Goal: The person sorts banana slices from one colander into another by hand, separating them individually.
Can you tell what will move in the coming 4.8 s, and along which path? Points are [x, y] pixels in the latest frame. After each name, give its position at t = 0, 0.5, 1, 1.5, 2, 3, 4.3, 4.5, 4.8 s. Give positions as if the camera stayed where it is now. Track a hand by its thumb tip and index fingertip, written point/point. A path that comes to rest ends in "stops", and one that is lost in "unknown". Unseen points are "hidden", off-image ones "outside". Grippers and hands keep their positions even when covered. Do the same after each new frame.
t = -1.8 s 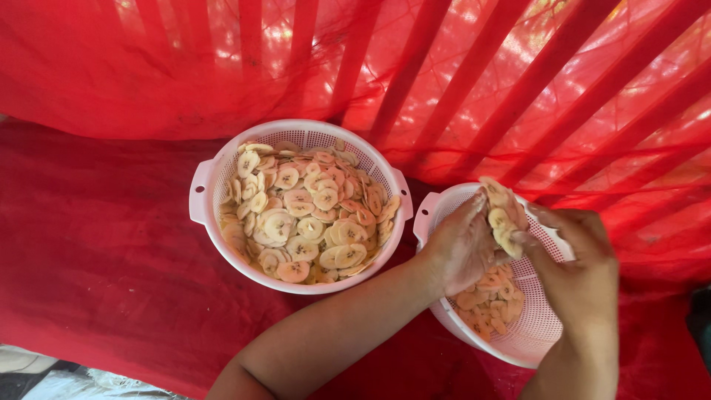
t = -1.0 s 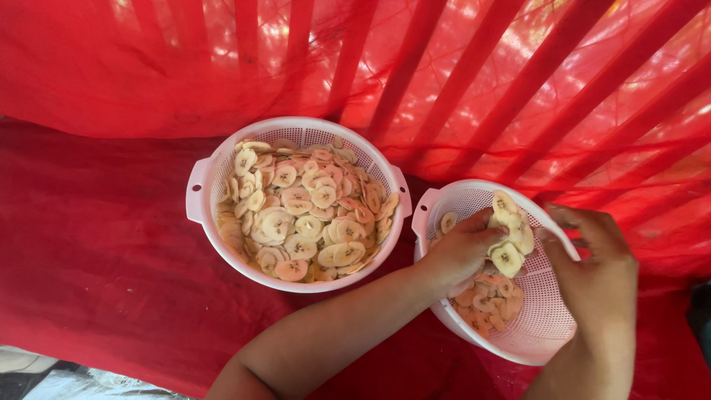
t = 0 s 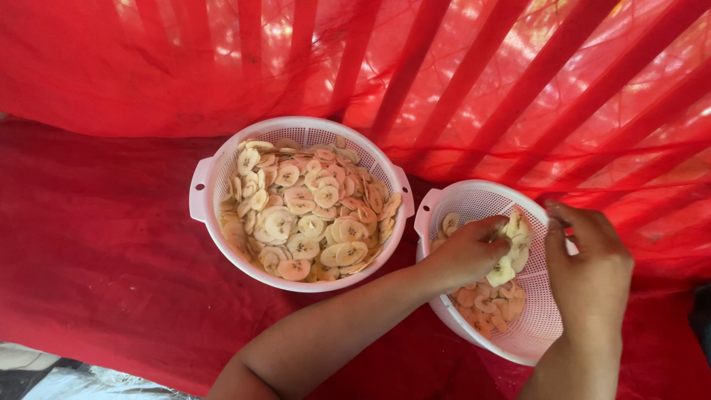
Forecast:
bunch of banana slices: [512, 244] [510, 241] [497, 226] [497, 215] [496, 212] [496, 203] [515, 214] [504, 205] [512, 220]
left hand: [509, 244]/[515, 227] [508, 234]/[521, 225] [486, 209]/[502, 212] [495, 215]/[504, 203] [499, 216]/[502, 197] [486, 203]/[501, 187] [506, 225]/[516, 209] [497, 214]/[509, 202] [500, 229]/[509, 216]
right hand: [547, 222]/[550, 203] [580, 222]/[579, 209] [523, 250]/[530, 227] [512, 256]/[519, 234] [530, 246]/[538, 241] [539, 237]/[549, 215] [546, 226]/[552, 216] [584, 228]/[590, 222] [537, 232]/[546, 208]

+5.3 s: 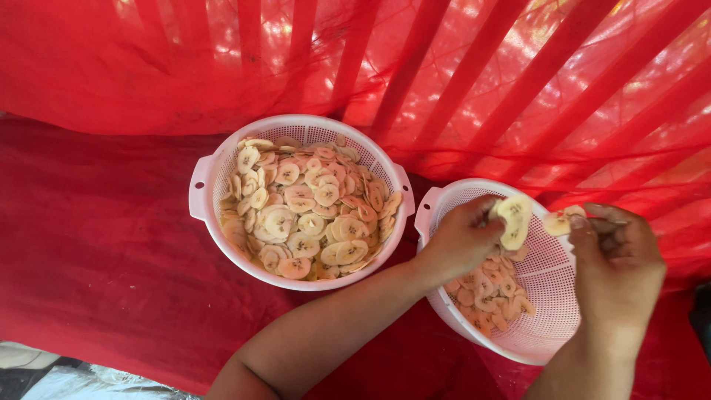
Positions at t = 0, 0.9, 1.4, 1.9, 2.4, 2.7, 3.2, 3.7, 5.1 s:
bunch of banana slices: [512, 220] [528, 225] [513, 209] [525, 230] [510, 205] [510, 209] [519, 221] [514, 217] [513, 209]
left hand: [507, 224]/[517, 213] [518, 243]/[532, 218] [503, 209]/[512, 204] [518, 243]/[537, 217] [495, 206]/[509, 198] [495, 207]/[515, 199] [511, 235]/[524, 211] [506, 222]/[519, 211] [505, 219]/[511, 203]
right hand: [578, 220]/[590, 215] [547, 225]/[559, 204] [596, 230]/[606, 225] [548, 224]/[554, 203] [595, 231]/[608, 219] [534, 238]/[539, 212] [536, 230]/[536, 211] [598, 223]/[608, 211] [547, 226]/[557, 204]

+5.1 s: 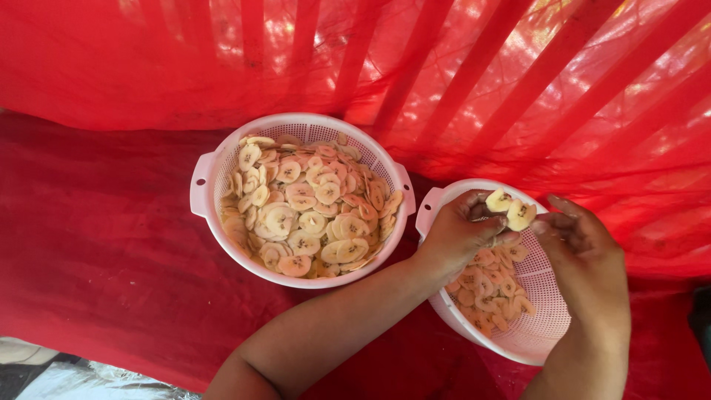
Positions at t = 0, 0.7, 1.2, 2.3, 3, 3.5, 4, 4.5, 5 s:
bunch of banana slices: [511, 209] [533, 212] [511, 218] hidden hidden hidden hidden hidden hidden
bunch of banana slices: hidden hidden hidden hidden hidden hidden [454, 172] [499, 188] [493, 191]
left hand: [503, 218]/[509, 203] [506, 219]/[513, 209] [497, 217]/[502, 211] [456, 131]/[460, 80] [381, 220]/[381, 211] [381, 224]/[383, 205] [454, 174]/[454, 162] [497, 188]/[502, 181] [500, 198]/[498, 184]
right hand: [545, 225]/[554, 203] [571, 227]/[589, 210] [570, 231]/[584, 210] [562, 222]/[558, 222] [550, 225]/[548, 218] [546, 229]/[544, 221] [506, 235]/[514, 209] [521, 223]/[527, 201] [570, 221]/[577, 206]

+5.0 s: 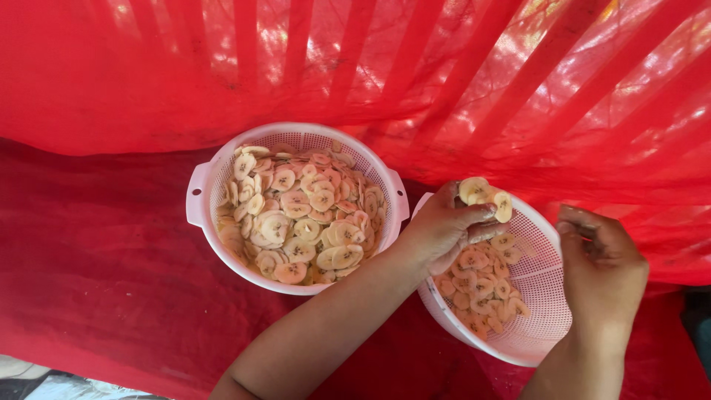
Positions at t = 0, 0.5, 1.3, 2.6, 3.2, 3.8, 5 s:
bunch of banana slices: [484, 198] [489, 204] [489, 211] [485, 211] [483, 210] [488, 215] [490, 214]
left hand: [491, 205]/[489, 191] [500, 217]/[504, 205] [495, 215]/[500, 205] [495, 215]/[501, 207] [487, 210]/[492, 203] [505, 226]/[506, 219] [496, 214]/[507, 210]
right hand: [560, 225]/[566, 211] [510, 238]/[516, 212] [511, 238]/[524, 207] [510, 236]/[518, 209] [551, 227]/[558, 217] [526, 228]/[527, 214] [498, 237]/[509, 209]

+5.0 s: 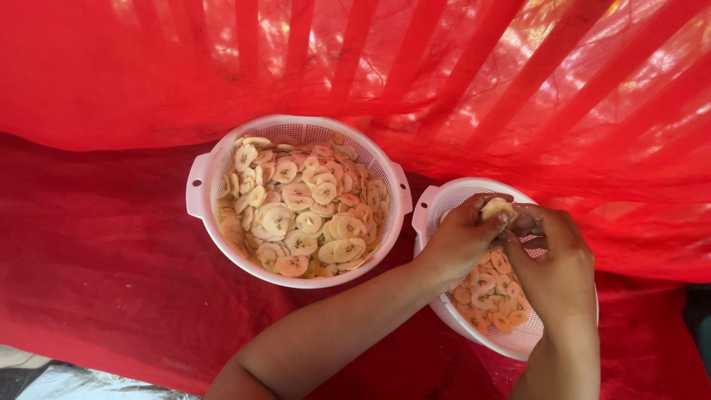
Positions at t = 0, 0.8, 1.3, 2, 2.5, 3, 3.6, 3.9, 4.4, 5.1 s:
bunch of banana slices: [498, 211] [504, 213] [502, 210] [505, 217] [503, 219] [516, 219] [533, 222] [526, 222] [520, 223] [518, 220]
left hand: [505, 211]/[515, 208] [500, 208]/[508, 204] [499, 211]/[506, 199] [506, 221]/[511, 207] [492, 210]/[508, 207] [508, 219]/[527, 214] [520, 222]/[528, 213] [514, 224]/[526, 213] [516, 229]/[527, 216] [509, 228]/[517, 211]
right hand: [506, 234]/[518, 206] [536, 233]/[543, 214] [513, 241]/[517, 210] [529, 233]/[537, 208] [540, 236]/[548, 219] [527, 234]/[527, 218] [555, 228]/[556, 215] [555, 226]/[556, 214] [543, 231]/[549, 214] [551, 229]/[561, 215]

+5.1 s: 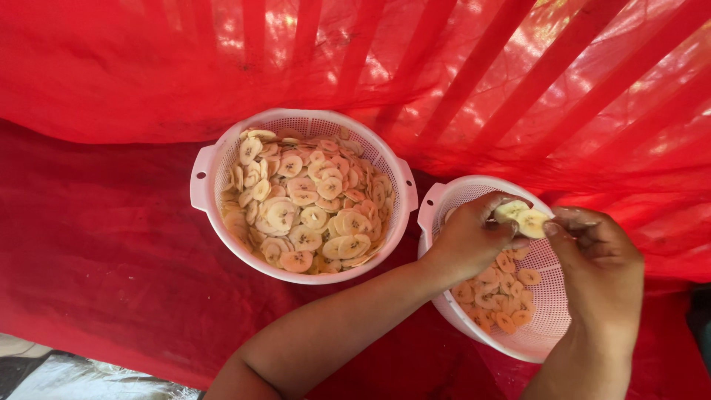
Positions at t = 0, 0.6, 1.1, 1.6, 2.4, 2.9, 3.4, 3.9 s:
bunch of banana slices: [522, 218] [526, 235] hidden hidden hidden hidden hidden hidden
bunch of banana slices: hidden hidden hidden hidden [515, 216] [491, 207] [513, 215] [504, 197]
left hand: [513, 226]/[522, 208] [529, 249]/[518, 191] [356, 207]/[367, 203] [360, 232]/[370, 228] [518, 233]/[519, 205] [490, 202]/[488, 192] [508, 227]/[510, 196] [506, 225]/[505, 180]
right hand: [555, 227]/[565, 213] [543, 241]/[546, 220] [578, 228]/[586, 212] [570, 225]/[574, 209] [527, 222]/[537, 204] [585, 233]/[596, 227] [529, 225]/[536, 207] [519, 235]/[523, 206]

